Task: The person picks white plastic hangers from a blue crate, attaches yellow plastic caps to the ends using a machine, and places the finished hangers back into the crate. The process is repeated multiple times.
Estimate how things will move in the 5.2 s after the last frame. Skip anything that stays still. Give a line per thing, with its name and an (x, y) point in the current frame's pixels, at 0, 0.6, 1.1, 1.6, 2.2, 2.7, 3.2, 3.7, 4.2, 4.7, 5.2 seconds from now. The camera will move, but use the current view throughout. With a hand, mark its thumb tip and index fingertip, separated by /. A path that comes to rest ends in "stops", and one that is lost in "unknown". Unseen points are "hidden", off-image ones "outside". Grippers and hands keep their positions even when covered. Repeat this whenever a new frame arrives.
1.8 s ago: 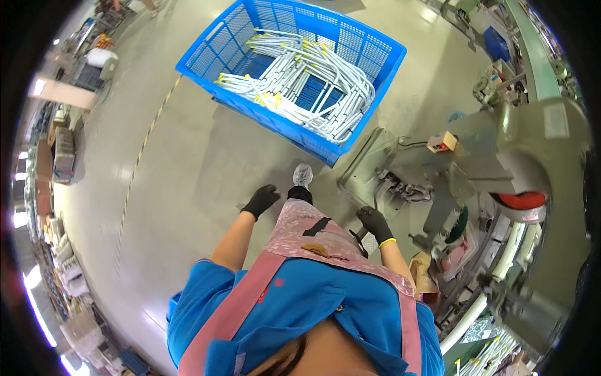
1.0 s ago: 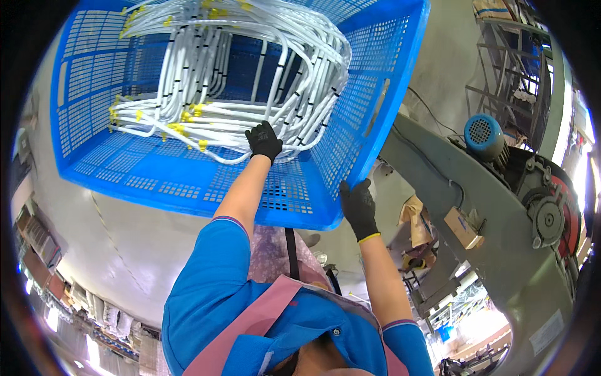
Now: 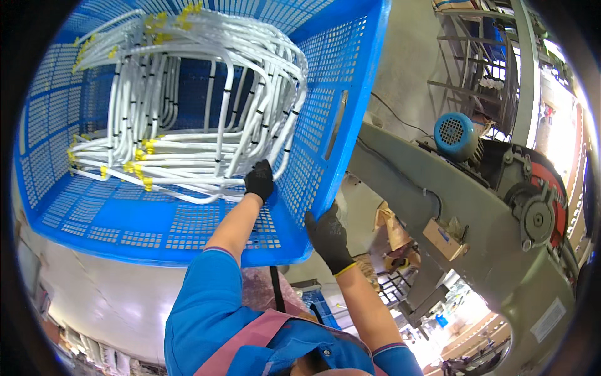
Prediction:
bunch of white bent tubes with yellow caps: (274, 118) (254, 235) outside outside outside outside outside outside (355, 365) (376, 359) (378, 342)
left hand: (267, 175)/(266, 167) (280, 353)/(280, 273) outside outside outside outside outside outside (344, 375)/(343, 366) (351, 369)/(347, 358) (331, 359)/(330, 350)
right hand: (309, 216)/(328, 209) (305, 205)/(322, 185) unknown

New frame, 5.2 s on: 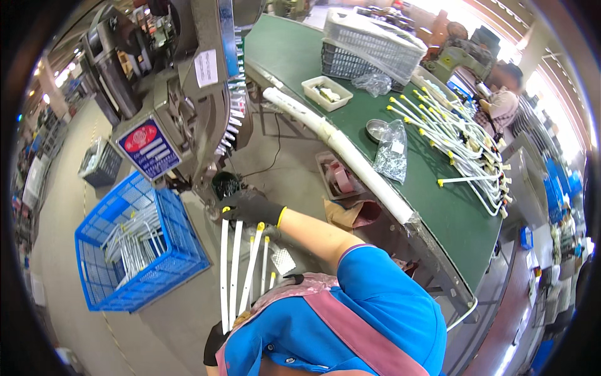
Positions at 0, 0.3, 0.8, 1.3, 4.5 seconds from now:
bunch of white bent tubes with yellow caps: (237, 271) (221, 262) (238, 256) (225, 259) (256, 259)
left hand: (234, 329)/(233, 320) (217, 318)/(221, 312) (217, 305)/(220, 297) (219, 314)/(221, 304) (240, 317)/(239, 309)
right hand: (225, 218)/(221, 208) (210, 210)/(212, 203) (226, 205)/(242, 202) (228, 198)/(230, 190) (246, 209)/(244, 198)

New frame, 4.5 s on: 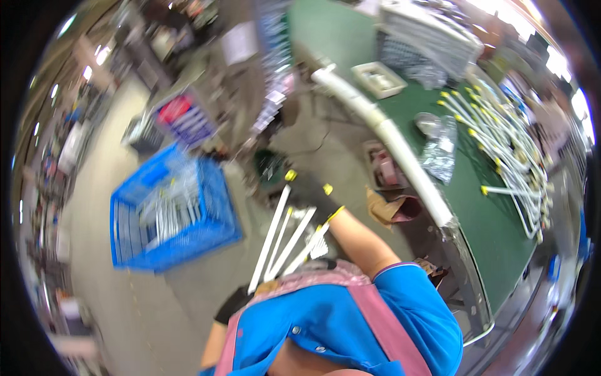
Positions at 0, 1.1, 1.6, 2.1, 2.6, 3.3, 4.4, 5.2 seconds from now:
bunch of white bent tubes with yellow caps: (286, 240) (236, 233) (249, 242) (255, 245) (250, 243) (240, 236) (245, 239) (256, 246)
left hand: (259, 294)/(261, 286) (225, 281)/(229, 278) (224, 290)/(232, 285) (234, 275)/(241, 274) (230, 270)/(238, 270) (211, 285)/(222, 279) (222, 291)/(233, 284) (247, 293)/(250, 283)
right hand: (285, 188)/(284, 177) (242, 173)/(248, 166) (245, 180)/(244, 170) (239, 172)/(244, 165) (238, 171)/(243, 163) (238, 176)/(235, 166) (263, 188)/(268, 182) (260, 180)/(263, 178)

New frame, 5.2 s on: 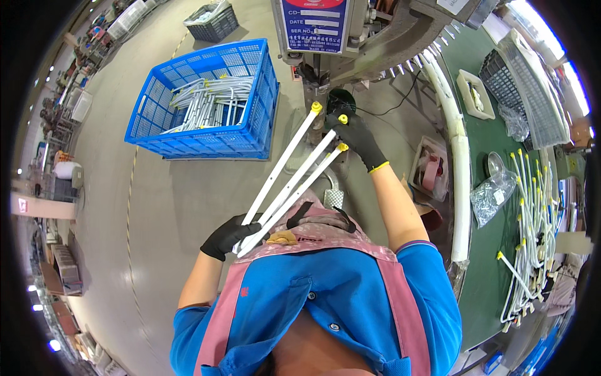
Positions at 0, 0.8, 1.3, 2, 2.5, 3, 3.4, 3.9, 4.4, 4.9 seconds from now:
bunch of white bent tubes with yellow caps: (293, 183) (292, 184) (288, 171) (283, 174) (279, 177) (282, 181) (270, 173) (263, 178) (254, 177) (269, 186)
left hand: (261, 227)/(266, 217) (266, 231)/(270, 225) (265, 233)/(266, 224) (264, 231)/(265, 224) (255, 237)/(259, 228) (256, 244)/(262, 229) (246, 243)/(248, 231) (250, 238)/(253, 230) (235, 240)/(239, 229) (256, 247)/(257, 233)
right hand: (331, 120)/(333, 119) (328, 120)/(330, 115) (317, 106)/(316, 99) (309, 103)/(311, 97) (313, 112)/(315, 105) (329, 142)/(326, 134) (326, 113)/(325, 104) (315, 105)/(315, 97) (309, 102)/(310, 101) (300, 108)/(309, 114)

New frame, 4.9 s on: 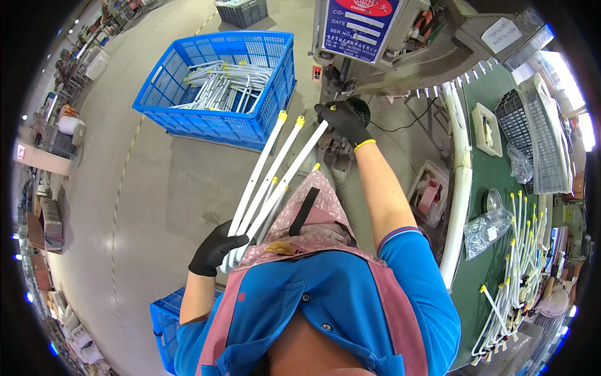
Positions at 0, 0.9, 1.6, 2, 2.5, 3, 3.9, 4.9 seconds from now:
bunch of white bent tubes with yellow caps: (270, 180) (269, 163) (229, 141) (269, 167) (289, 160) (331, 155) (293, 172) (280, 165)
left hand: (246, 239)/(250, 226) (234, 230)/(236, 218) (205, 130)/(225, 111) (200, 143)/(221, 133) (208, 153)/(226, 167) (256, 156)/(264, 153) (244, 221)/(251, 208) (226, 210)/(233, 206)
right hand: (316, 109)/(323, 117) (336, 207)/(337, 206) (278, 178)/(250, 187) (348, 183)/(325, 159) (376, 158)/(366, 141) (272, 162)/(262, 164) (353, 115)/(358, 106) (337, 121)/(343, 123)

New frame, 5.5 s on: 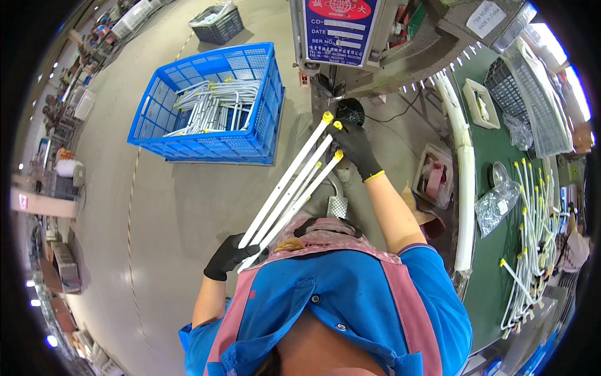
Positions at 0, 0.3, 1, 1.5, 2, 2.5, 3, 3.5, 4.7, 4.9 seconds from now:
bunch of white bent tubes with yellow caps: (291, 191) (295, 193) (298, 195) (296, 191) (297, 186) (288, 184) (281, 178) (279, 174) (286, 194) (286, 192)
left hand: (260, 249)/(260, 239) (268, 253)/(267, 243) (266, 254)/(267, 245) (273, 255)/(275, 249) (277, 244)/(280, 242) (270, 245)/(272, 244) (246, 237)/(252, 232) (234, 230)/(241, 223) (253, 254)/(256, 243) (253, 252)/(256, 242)
right hand: (332, 130)/(331, 127) (330, 126)/(330, 121) (335, 136)/(336, 129) (332, 119)/(333, 113) (324, 114)/(329, 103) (323, 114)/(325, 104) (328, 117)/(334, 111) (332, 118)/(338, 111) (331, 152)/(330, 151) (332, 150)/(333, 147)

